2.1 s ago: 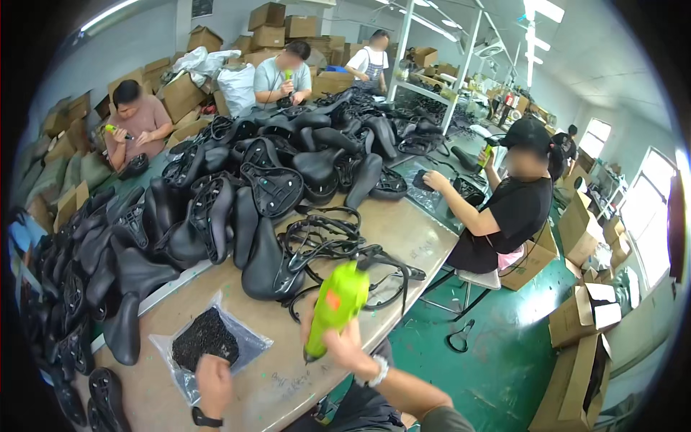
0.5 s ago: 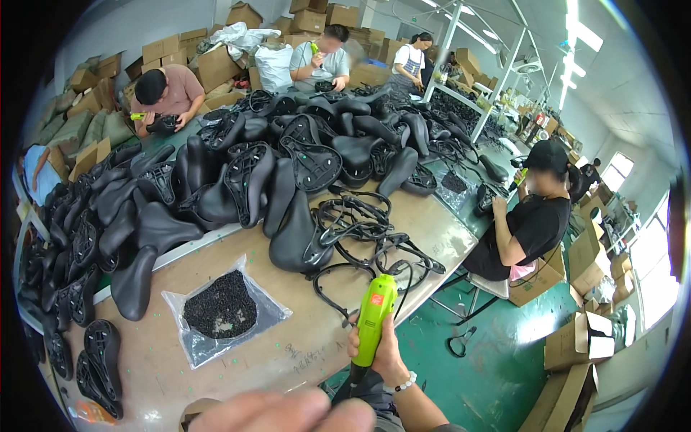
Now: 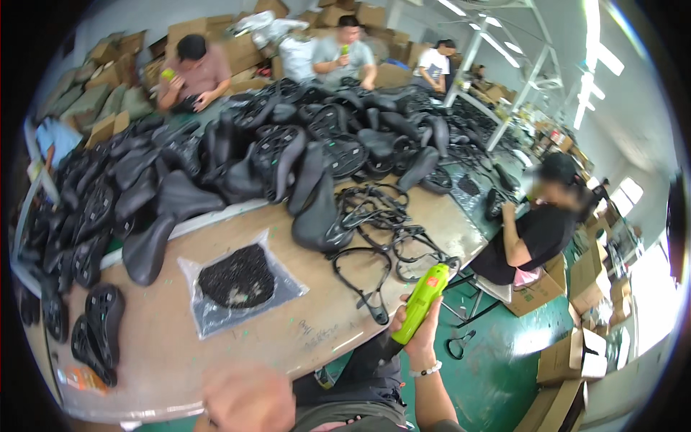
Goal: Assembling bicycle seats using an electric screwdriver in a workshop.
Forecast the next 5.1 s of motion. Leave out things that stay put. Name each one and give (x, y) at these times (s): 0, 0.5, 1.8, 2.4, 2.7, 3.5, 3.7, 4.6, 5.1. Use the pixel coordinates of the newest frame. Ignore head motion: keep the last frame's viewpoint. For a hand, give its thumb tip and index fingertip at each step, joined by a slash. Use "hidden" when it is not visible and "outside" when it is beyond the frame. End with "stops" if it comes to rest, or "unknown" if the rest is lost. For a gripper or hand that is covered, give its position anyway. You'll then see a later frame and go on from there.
green electric screwdriver: (421, 305) (450, 302) (401, 289) (405, 289) (404, 294) (394, 290) (389, 289) (402, 288) (403, 297)
black bicycle saddle: (321, 219) (321, 219) (321, 219) (321, 219) (321, 219) (329, 230) (330, 230) (335, 218) (308, 322)
black plastic saddle trim frame: (362, 280) (362, 280) (362, 280) (362, 280) (362, 280) (368, 284) (366, 284) (371, 283) (362, 294)
left hand: (288, 391)/(279, 384) (291, 368)/(285, 363) (291, 351)/(283, 351) (300, 321)/(293, 310) (316, 240)/(300, 219) (330, 237)/(299, 222) (328, 232)/(300, 220) (327, 249)/(318, 228) (299, 371)/(292, 347)
right hand: (444, 297)/(405, 299) (474, 293)/(443, 292) (414, 277)/(392, 288) (416, 272)/(398, 286) (413, 278)/(397, 292) (383, 288)/(384, 295) (376, 294)/(381, 295) (388, 297)/(390, 295) (387, 303)/(391, 296)

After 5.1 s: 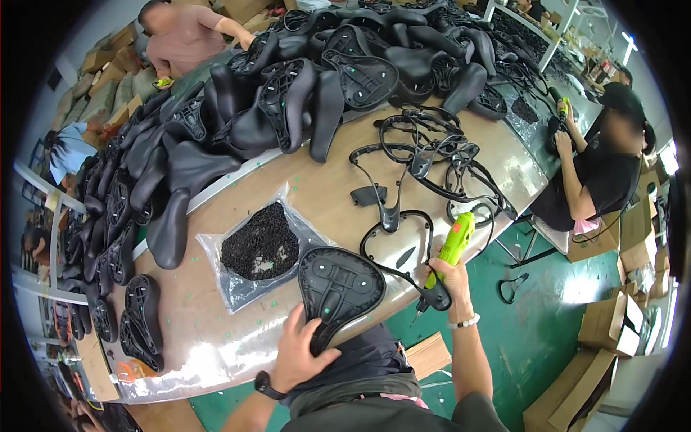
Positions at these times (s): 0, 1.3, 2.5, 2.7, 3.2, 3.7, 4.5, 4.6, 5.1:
green electric screwdriver: (450, 253) (378, 276) (381, 251) (400, 245) (358, 238) (364, 258) (377, 315) (384, 321) (414, 319)
black bicycle saddle: (337, 292) (309, 311) (316, 318) (316, 319) (318, 321) (317, 320) (303, 316) (303, 316) (296, 316)
black plastic saddle trim frame: (401, 254) (309, 309) (315, 318) (315, 319) (318, 321) (316, 320) (303, 316) (303, 316) (296, 316)
left hand: (330, 343)/(321, 319) (256, 345)/(250, 337) (325, 303)/(330, 268) (327, 304)/(332, 270) (329, 304)/(332, 269) (327, 303)/(329, 269) (293, 295)/(290, 288) (319, 314)/(315, 306) (340, 338)/(330, 316)
right hand: (431, 261)/(437, 250) (360, 296)/(368, 285) (356, 269)/(368, 256) (451, 273)/(369, 221) (385, 268)/(331, 226) (400, 294)/(333, 240) (402, 368)/(343, 284) (417, 381)/(346, 292) (449, 377)/(380, 296)

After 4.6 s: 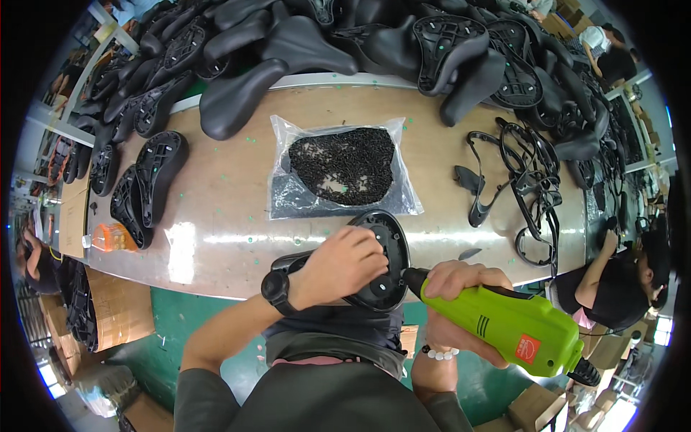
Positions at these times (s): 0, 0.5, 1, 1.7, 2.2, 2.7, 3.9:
green electric screwdriver: (502, 323) (501, 326) (498, 310) (489, 317) (473, 279) (468, 306) (464, 200)
black bicycle saddle: (362, 265) (357, 262) (355, 261) (354, 263) (343, 274) (343, 274) (354, 268)
black plastic saddle trim frame: (362, 265) (357, 262) (355, 261) (354, 263) (343, 274) (343, 274) (354, 268)
left hand: (380, 271)/(382, 260) (389, 305)/(394, 279) (363, 318)/(359, 301) (370, 321)/(366, 299) (325, 170)/(317, 169) (338, 181)/(327, 179) (361, 234)/(358, 216)
right hand: (496, 387)/(479, 278) (497, 390)/(483, 291) (498, 360)/(481, 269) (496, 371)/(473, 268) (489, 322)/(466, 241) (478, 354)/(455, 247) (491, 243)/(442, 167)

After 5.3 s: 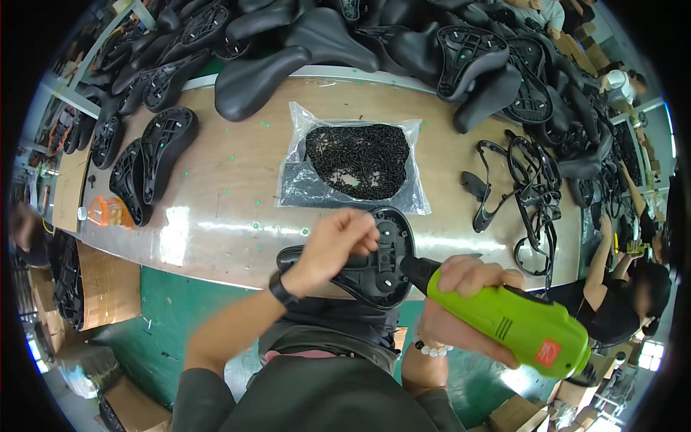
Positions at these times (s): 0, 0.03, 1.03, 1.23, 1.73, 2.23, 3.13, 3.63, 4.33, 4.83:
green electric screwdriver: (505, 319) (505, 324) (480, 340) (475, 337) (453, 361) (483, 360) (439, 278) (406, 226) (463, 284) (474, 308)
black bicycle saddle: (362, 259) (362, 259) (362, 259) (362, 259) (361, 260) (358, 260) (350, 260) (343, 263) (352, 258) (352, 258)
black plastic saddle trim frame: (362, 259) (362, 259) (362, 259) (362, 259) (361, 260) (358, 260) (350, 260) (343, 263) (352, 258) (352, 258)
left hand: (360, 208)/(365, 216) (366, 226)/(375, 237) (321, 153)/(317, 150) (349, 191)/(344, 189) (377, 283)/(367, 272) (376, 289)/(373, 277) (333, 250)/(335, 236) (331, 252)/(335, 236) (327, 155)/(322, 154) (345, 268)/(340, 261)
right hand: (509, 375)/(515, 262) (506, 384)/(522, 272) (483, 392)/(468, 304) (479, 385)/(461, 302) (445, 400)/(433, 324) (447, 345)/(476, 317) (463, 347)/(404, 233) (424, 283)/(357, 198) (495, 338)/(433, 224) (497, 371)/(458, 255)

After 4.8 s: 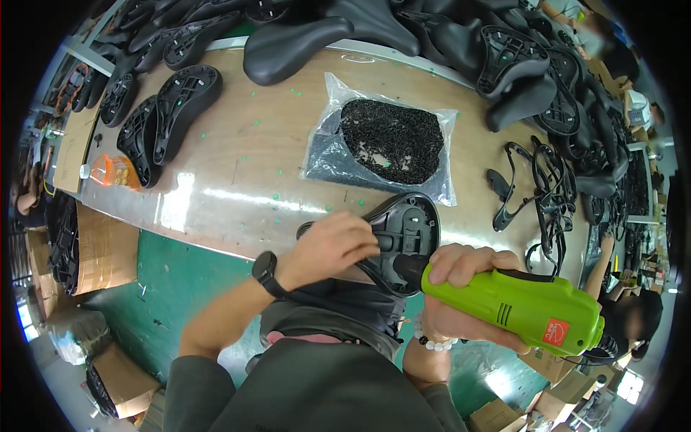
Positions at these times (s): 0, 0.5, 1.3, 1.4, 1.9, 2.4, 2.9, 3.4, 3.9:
green electric screwdriver: (510, 306) (486, 314) (438, 328) (433, 328) (502, 318) (500, 307) (490, 305) (484, 315) (448, 306)
left hand: (373, 251)/(369, 243) (369, 268)/(371, 249) (357, 272)/(358, 255) (356, 272)/(357, 255) (374, 167)/(364, 158) (377, 140)/(370, 136) (376, 144)/(371, 139) (360, 175)/(358, 177) (332, 239)/(341, 231)
right hand: (517, 370)/(505, 252) (490, 373)/(449, 267) (381, 294)/(390, 273) (377, 293)/(387, 272) (514, 384)/(484, 266) (518, 372)/(485, 250) (507, 375)/(470, 242) (492, 386)/(487, 246) (476, 379)/(441, 246)

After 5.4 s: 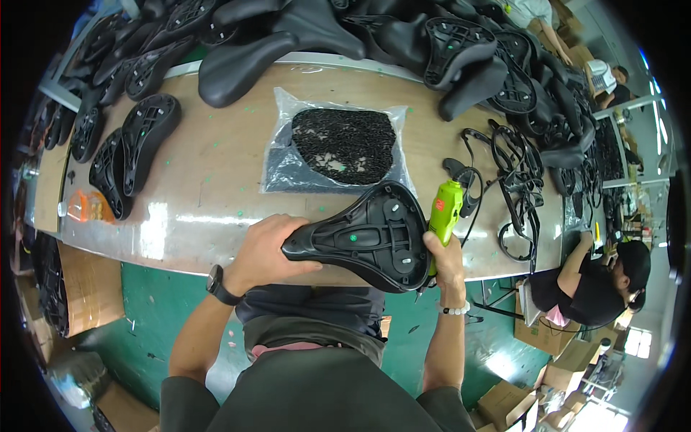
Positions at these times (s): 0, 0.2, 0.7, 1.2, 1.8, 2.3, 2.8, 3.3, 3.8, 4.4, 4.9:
green electric screwdriver: (443, 221) (459, 232) (546, 212) (539, 210) (500, 275) (492, 259) (509, 241) (486, 203) (439, 263) (441, 237) (419, 242)
black bicycle saddle: (368, 238) (390, 242) (495, 191) hidden hidden hidden hidden hidden hidden hidden hidden
black bicycle saddle: (240, 69) (240, 69) (240, 69) (240, 69) (240, 69) (240, 69) (231, 62) (279, 218) (364, 231) (361, 235) (358, 234)
black plastic saddle trim frame: (368, 238) (392, 253) (493, 193) hidden hidden hidden hidden hidden hidden hidden hidden
black plastic saddle trim frame: (479, 170) (479, 170) (479, 170) (479, 170) (479, 170) (479, 170) (479, 170) (479, 171) (448, 208) (372, 219) (361, 231)
left hand: (316, 267)/(308, 225) (335, 280)/(338, 239) (324, 152)/(321, 134) (321, 141)/(317, 139) (372, 255)/(374, 247) (352, 224)/(353, 197) (246, 79)/(235, 50) (247, 240)/(258, 218) (364, 270)/(362, 239) (317, 255)/(322, 247) (291, 267)/(282, 240)
right hand: (429, 233)/(428, 225) (435, 243)/(439, 224) (532, 213)/(532, 214) (534, 202)/(527, 190) (507, 337)/(478, 237) (518, 301)/(477, 221) (502, 232)/(500, 230) (484, 191)/(478, 196) (422, 267)/(421, 242) (425, 241)/(428, 232) (403, 256)/(409, 244)

